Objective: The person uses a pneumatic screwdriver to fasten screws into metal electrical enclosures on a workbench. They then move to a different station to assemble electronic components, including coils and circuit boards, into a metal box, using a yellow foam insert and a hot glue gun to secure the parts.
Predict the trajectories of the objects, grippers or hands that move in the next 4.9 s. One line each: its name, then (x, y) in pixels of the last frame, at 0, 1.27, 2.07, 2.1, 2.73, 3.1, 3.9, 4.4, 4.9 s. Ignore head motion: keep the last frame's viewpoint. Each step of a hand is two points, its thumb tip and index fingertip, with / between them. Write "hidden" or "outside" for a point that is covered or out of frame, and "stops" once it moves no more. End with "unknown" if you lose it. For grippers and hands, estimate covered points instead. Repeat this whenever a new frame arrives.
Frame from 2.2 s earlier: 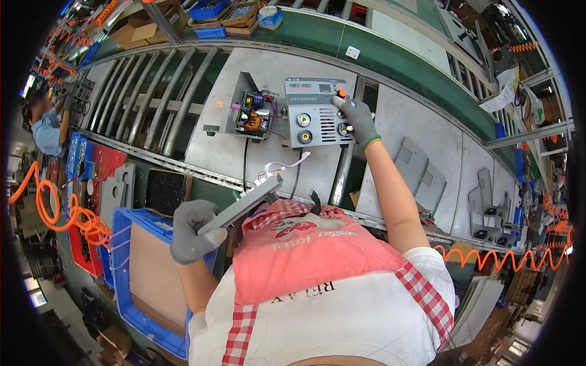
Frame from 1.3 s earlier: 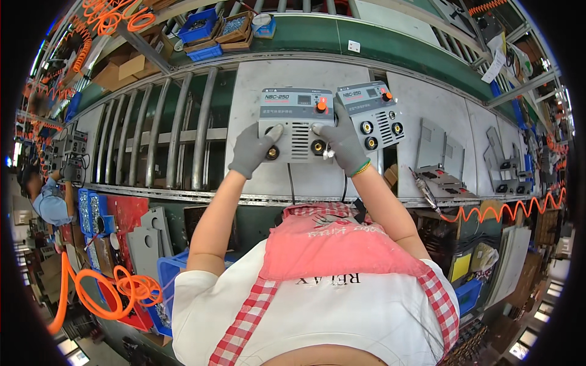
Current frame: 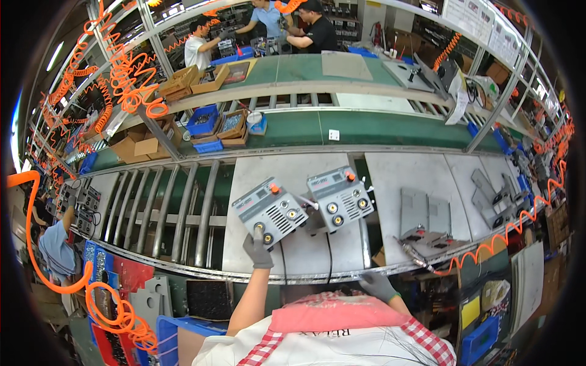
silver pneumatic screwdriver: (413, 253) (406, 250) (406, 243) (404, 239) (404, 195) (367, 205) (348, 210) (339, 201) (332, 196)
orange coiled air hose: (508, 233) (502, 269) (483, 145) (480, 139) (523, 200) (500, 146) (512, 168) (505, 156) (497, 140)
left hand: (255, 228)/(259, 225) (426, 274)/(423, 263) (451, 206)/(436, 216) (447, 199)/(435, 208) (298, 220)/(311, 218) (272, 216)/(286, 221) (265, 217)/(278, 221) (262, 227)/(278, 229) (275, 220)/(264, 218)
right hand: (362, 283)/(364, 277) (458, 250)/(450, 256) (400, 254)/(400, 248) (397, 252)/(397, 248) (393, 205)/(396, 174) (334, 219)/(341, 185) (301, 225)/(309, 194) (289, 212)/(292, 183) (285, 202)/(287, 179)

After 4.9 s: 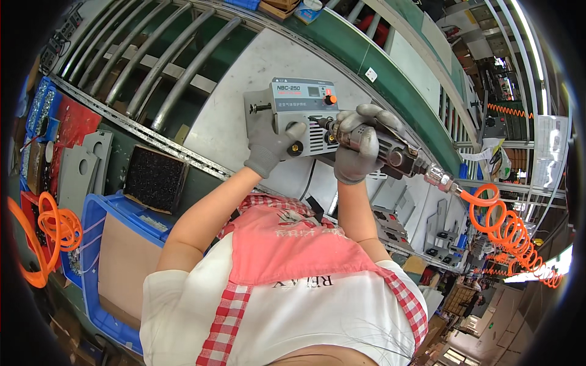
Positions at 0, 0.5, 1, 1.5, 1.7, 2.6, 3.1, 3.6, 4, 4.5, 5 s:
silver pneumatic screwdriver: (383, 149) (373, 131) (370, 126) (436, 185) (445, 206) (445, 219) (440, 208) (438, 207) (433, 204) (436, 185) (439, 181)
orange coiled air hose: (508, 231) (511, 200) (519, 198) (518, 260) (509, 276) (505, 269) (504, 262) (501, 266) (502, 256) (506, 247) (507, 235)
left hand: (302, 127)/(283, 114) (300, 125)/(294, 116) (297, 125)/(293, 116) (251, 102)/(252, 90) (305, 118)/(312, 111) (373, 152)/(368, 170) (373, 155)/(372, 169) (361, 155)/(369, 164) (366, 156)/(369, 172) (354, 159)/(343, 152) (356, 160)/(344, 164)
right hand: (369, 135)/(387, 112) (349, 121)/(365, 95) (334, 109)/(346, 92) (424, 169)/(446, 154) (442, 200)/(461, 182) (439, 213)/(453, 198) (432, 199)/(446, 186) (433, 200)/(446, 184) (430, 195)/(446, 180) (429, 174)/(442, 162) (432, 171)/(443, 159)

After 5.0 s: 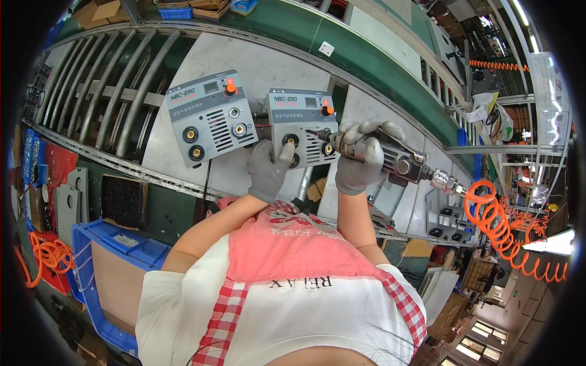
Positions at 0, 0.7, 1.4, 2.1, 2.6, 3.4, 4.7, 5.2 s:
silver pneumatic screwdriver: (388, 157) (384, 146) (367, 133) (400, 234) (317, 182) (263, 232) (233, 219) (230, 220)
orange coiled air hose: (508, 231) (505, 214) (515, 192) (486, 288) (444, 217) (393, 296) (377, 283) (376, 281)
left hand: (290, 147)/(280, 155) (287, 141)/(288, 136) (284, 140)/(286, 134) (316, 188)/(314, 168) (304, 162)/(305, 163) (199, 173)/(207, 166) (197, 171)/(205, 176) (191, 166)/(200, 175)
right hand: (373, 144)/(390, 124) (365, 131)/(383, 115) (334, 120)/(348, 103) (386, 257)/(414, 218) (301, 218)/(295, 195) (270, 250)/(262, 243) (233, 243)/(235, 228) (230, 245)/(232, 222)

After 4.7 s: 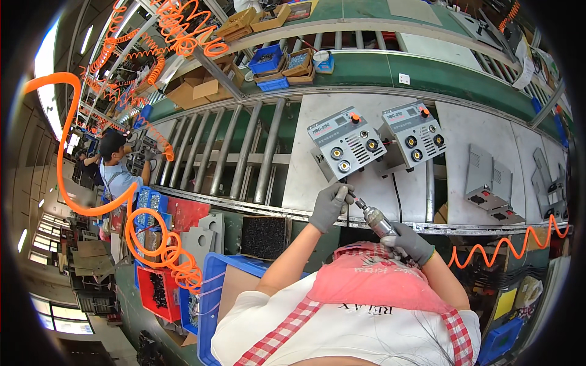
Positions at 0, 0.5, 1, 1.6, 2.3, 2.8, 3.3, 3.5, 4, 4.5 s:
silver pneumatic screwdriver: (380, 224) (378, 224) (379, 216) (371, 214) (368, 210) (382, 219) (383, 222) stops
left hand: (346, 186)/(352, 192) (341, 181)/(348, 190) (321, 174)/(327, 174) (326, 161)/(336, 158) (324, 155)/(336, 153) (302, 168)/(303, 167) (279, 238)/(266, 223) (275, 234)/(269, 226) (266, 231)/(269, 232) (305, 192)/(310, 199)
right hand: (383, 243)/(381, 235) (382, 243)/(379, 228) (377, 233)/(381, 226) (369, 230)/(371, 226) (367, 221)/(370, 225) (383, 237)/(387, 231) (385, 240)/(386, 232) (384, 242)/(387, 231) (386, 244)/(389, 234) (385, 247)/(386, 236)

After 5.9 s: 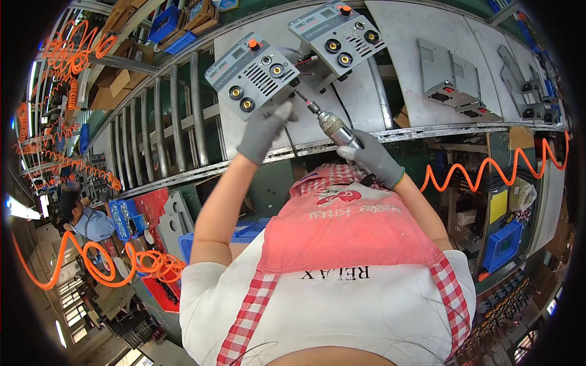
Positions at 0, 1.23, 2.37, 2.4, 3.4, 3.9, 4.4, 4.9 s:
grey NBC-250 welding machine: (252, 76) (239, 79) (255, 54) (255, 52) (213, 89) (224, 82) stops
silver pneumatic screwdriver: (338, 131) (319, 115) (291, 124) (291, 123) (321, 134) (326, 144) (337, 147) (343, 152)
orange coiled air hose: (496, 170) (488, 147) (459, 107) (459, 106) (494, 141) (515, 167) (513, 177) (514, 176)
left hand: (290, 103)/(292, 116) (279, 52)/(269, 58) (238, 44)/(238, 54) (238, 43)/(239, 52) (199, 104)/(193, 107) (262, 109)/(276, 104) (269, 102)/(280, 97) (286, 102)/(300, 112)
right hand: (338, 152)/(342, 147) (318, 131)/(322, 127) (286, 133)/(303, 134) (286, 132)/(302, 133) (321, 148)/(331, 144) (335, 170)/(336, 156) (341, 173)/(342, 158) (347, 177)/(350, 163)

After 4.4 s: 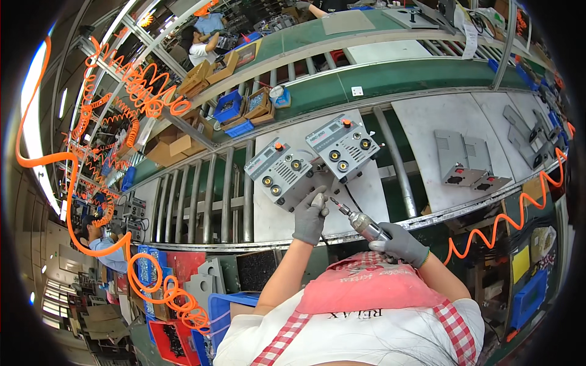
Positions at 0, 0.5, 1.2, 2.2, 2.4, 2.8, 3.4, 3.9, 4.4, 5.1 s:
silver pneumatic screwdriver: (368, 228) (372, 233) (383, 222) (375, 207) (374, 207) (379, 208) (375, 208) (375, 207) (381, 205) (376, 205)
orange coiled air hose: (513, 218) (516, 218) (512, 237) (510, 213) (510, 211) (517, 217) (510, 213) (511, 209) (516, 209) (514, 203)
left hand: (317, 191)/(325, 189) (331, 192)/(341, 201) (326, 175)/(330, 176) (325, 157)/(332, 152) (323, 158)/(330, 152) (326, 155)/(335, 151) stops
right hand: (371, 247)/(372, 238) (375, 251)/(378, 243) (381, 239)/(387, 235) (374, 223)/(380, 220) (373, 222)/(378, 221) (379, 227)/(384, 222) (373, 223)/(381, 218) (375, 215)/(377, 221) (378, 214)/(380, 215) (375, 217)/(378, 216)

